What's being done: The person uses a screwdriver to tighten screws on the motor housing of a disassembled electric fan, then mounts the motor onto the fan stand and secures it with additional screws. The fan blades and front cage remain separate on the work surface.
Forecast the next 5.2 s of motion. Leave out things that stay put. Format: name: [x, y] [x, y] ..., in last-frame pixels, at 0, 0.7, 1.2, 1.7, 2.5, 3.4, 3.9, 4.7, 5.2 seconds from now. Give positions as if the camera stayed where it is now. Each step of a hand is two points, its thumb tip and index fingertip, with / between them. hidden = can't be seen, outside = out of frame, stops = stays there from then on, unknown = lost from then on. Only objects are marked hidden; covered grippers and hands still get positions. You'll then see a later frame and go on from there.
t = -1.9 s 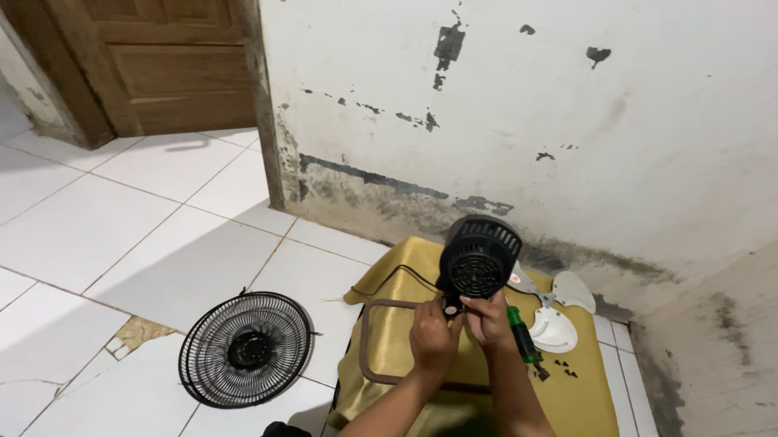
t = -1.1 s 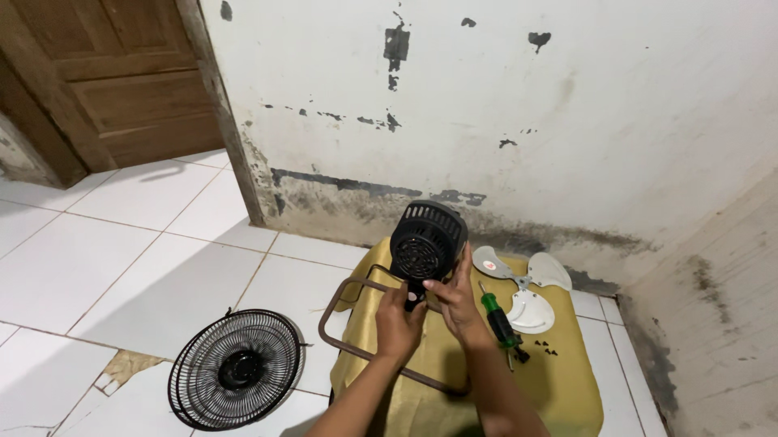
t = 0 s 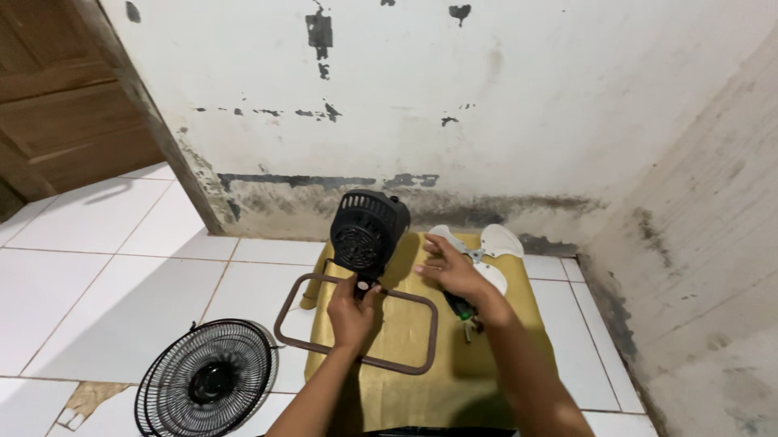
black fan motor housing: [368, 233] [368, 236] [367, 232] [366, 233] [365, 234] [370, 235] [372, 233] [364, 227] [364, 214]
brown tubular fan stand: [356, 323] [360, 326] [362, 321] [362, 321] [361, 321] [364, 323] [362, 322] [387, 337] [415, 341]
long silver bolt: hidden [453, 325] [422, 307] [389, 286] [378, 286] hidden hidden hidden hidden
left hand: [376, 287]/[362, 274] [377, 291]/[361, 277] [372, 288]/[362, 273] [376, 288]/[361, 275] [374, 287]/[358, 276] [380, 287]/[361, 277] [376, 288]/[360, 273] [388, 291]/[380, 291] [393, 288]/[388, 286]
right hand: [418, 272]/[426, 238] [459, 311]/[464, 317] [458, 319]/[456, 318] [399, 293]/[398, 286] [388, 285]/[386, 290] [432, 281]/[432, 283] [387, 276]/[383, 241] [369, 276]/[392, 236] [385, 245]/[414, 217]

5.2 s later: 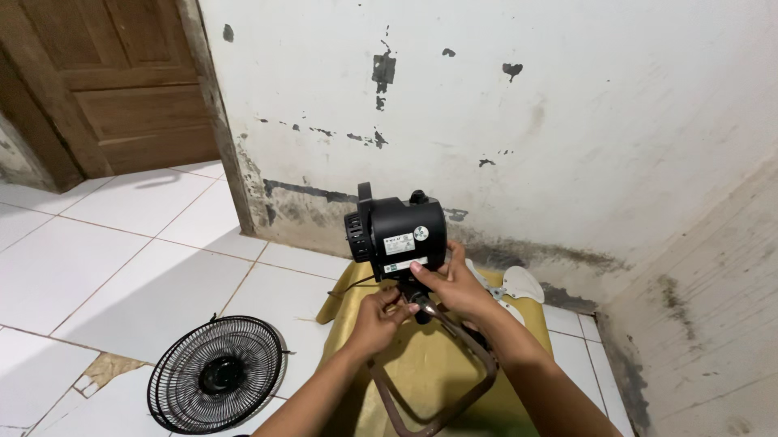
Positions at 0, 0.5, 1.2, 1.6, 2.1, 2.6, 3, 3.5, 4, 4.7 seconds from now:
brown tubular fan stand: [430, 364] [421, 364] [414, 361] [410, 359] [406, 356] [402, 356] [404, 359] [406, 356] [410, 364] [404, 357]
right hand: [416, 265]/[444, 244] [424, 309]/[433, 255] [422, 319]/[440, 341] [420, 321]/[437, 345] [420, 320]/[418, 312] [418, 323]/[416, 317] [422, 325]/[416, 311] [422, 324]/[416, 314] [448, 314]/[451, 329] [459, 322]/[452, 315]

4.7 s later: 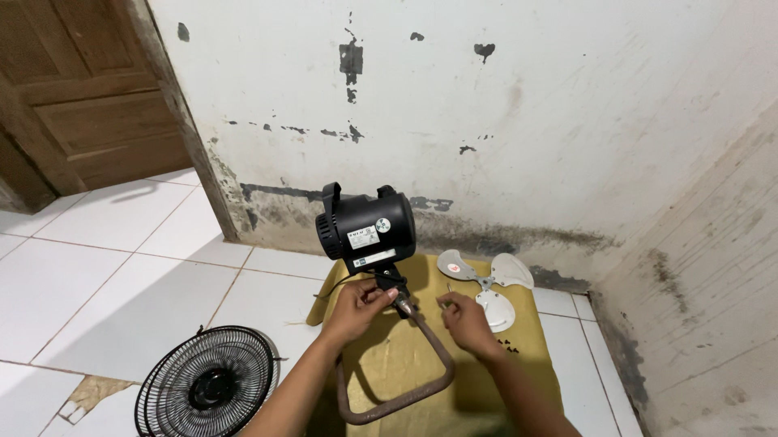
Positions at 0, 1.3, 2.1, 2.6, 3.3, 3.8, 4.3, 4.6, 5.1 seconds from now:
black fan motor housing: [368, 228] [378, 229] [391, 233] [390, 239] [384, 259] [386, 263] [388, 259] [388, 258] [388, 250]
brown tubular fan stand: [393, 356] [393, 355] [401, 357] [384, 358] [358, 345] [366, 348] [361, 350] stops
long silver bolt: hidden hidden hidden [437, 336] [433, 333] [416, 309] [389, 315] [390, 314] hidden
left hand: [393, 294]/[397, 291] [398, 302]/[396, 292] [405, 303]/[398, 294] [396, 306]/[386, 301] [384, 313]/[370, 287] [388, 313]/[374, 293] [378, 310]/[370, 293] [383, 308]/[375, 293] [378, 299]/[374, 288]
right hand: [448, 314]/[441, 307] [422, 295]/[414, 305] [415, 292]/[405, 290] [433, 315]/[433, 312] [435, 336]/[436, 336] [420, 314]/[416, 307] [393, 324]/[394, 320] [393, 323]/[398, 320] [388, 323]/[392, 317]

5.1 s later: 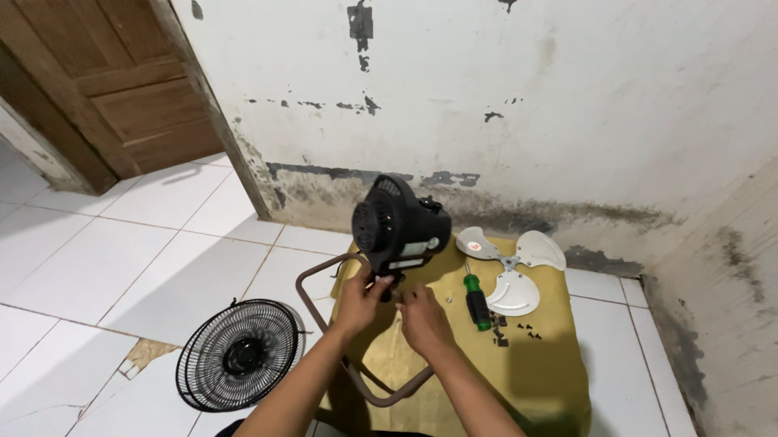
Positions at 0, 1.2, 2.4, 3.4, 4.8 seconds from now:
black fan motor housing: [400, 227] [373, 238] [390, 239] stops
left hand: [388, 278]/[385, 266] [380, 282]/[381, 271] [383, 287]/[382, 278] [384, 287]/[382, 278] [391, 295]/[381, 276]
right hand: [399, 304]/[404, 298] [398, 299]/[401, 297] [403, 297]/[405, 296] [399, 295]/[397, 292] [436, 297]/[436, 290]

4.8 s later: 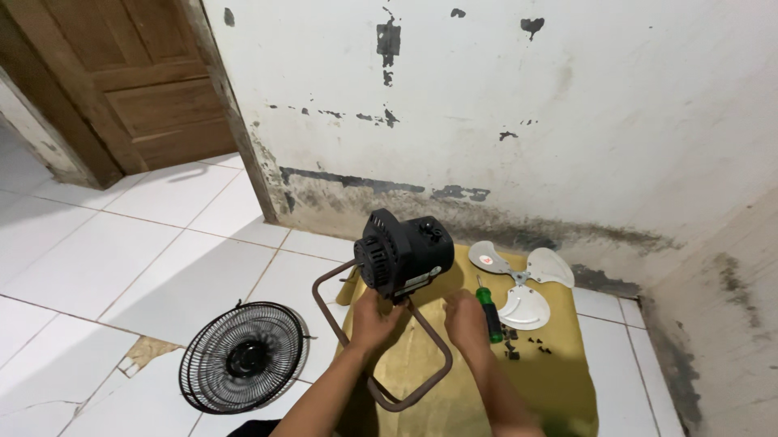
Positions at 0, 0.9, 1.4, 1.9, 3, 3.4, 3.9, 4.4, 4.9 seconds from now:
black fan motor housing: [404, 252] [409, 253] [431, 250] [436, 250] [451, 251] [456, 254] [468, 254] [451, 255] [453, 255]
brown tubular fan stand: [382, 334] [386, 333] [400, 334] [403, 335] [404, 331] [407, 338] [413, 338] [400, 336] [400, 336]
small silver nut: hidden hidden [458, 291] [440, 305] [402, 292] [402, 288] [409, 290] stops
left hand: [404, 301]/[394, 282] [409, 297]/[391, 268] [428, 298]/[413, 290] [429, 307]/[411, 285] [403, 293]/[405, 293] [404, 288]/[409, 283] [411, 293]/[416, 283] [413, 294]/[417, 285] [416, 297]/[416, 294]
right hand: [446, 305]/[445, 298] [468, 316]/[464, 308] [460, 296]/[458, 293] [450, 303]/[450, 301] [405, 296]/[427, 282] [407, 295]/[414, 296] [417, 300]/[426, 293] [405, 298]/[420, 291] [412, 303]/[427, 288]

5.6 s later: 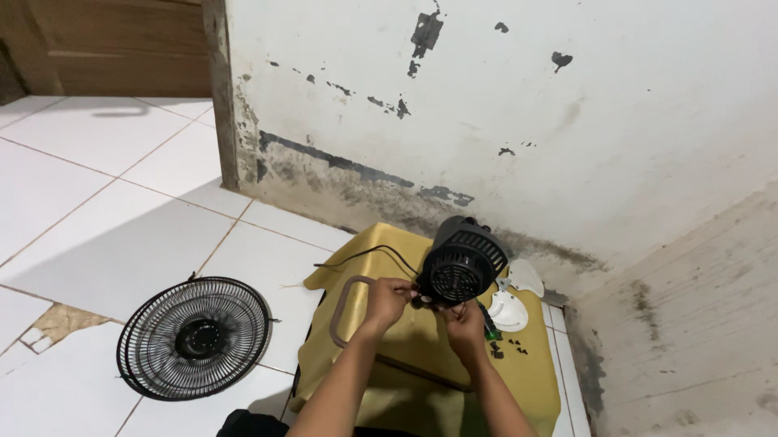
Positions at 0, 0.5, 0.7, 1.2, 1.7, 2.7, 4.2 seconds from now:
black fan motor housing: [463, 261] [453, 263] [453, 262] [445, 259] [439, 253] stops
green and black screwdriver: [489, 323] [489, 323] [489, 323] [489, 323] [469, 304] [456, 317] [455, 316]
left hand: [414, 293]/[413, 286] [411, 297]/[416, 289] [432, 311]/[424, 300] [440, 307]/[428, 299] [435, 304]/[420, 293] [432, 305]/[421, 291] [430, 307]/[423, 288]
right hand: [441, 304]/[444, 288] [438, 301]/[441, 292] [441, 301]/[446, 287] [451, 309]/[457, 282] [475, 324]/[480, 301] [460, 330]/[464, 312] [463, 328]/[469, 315]

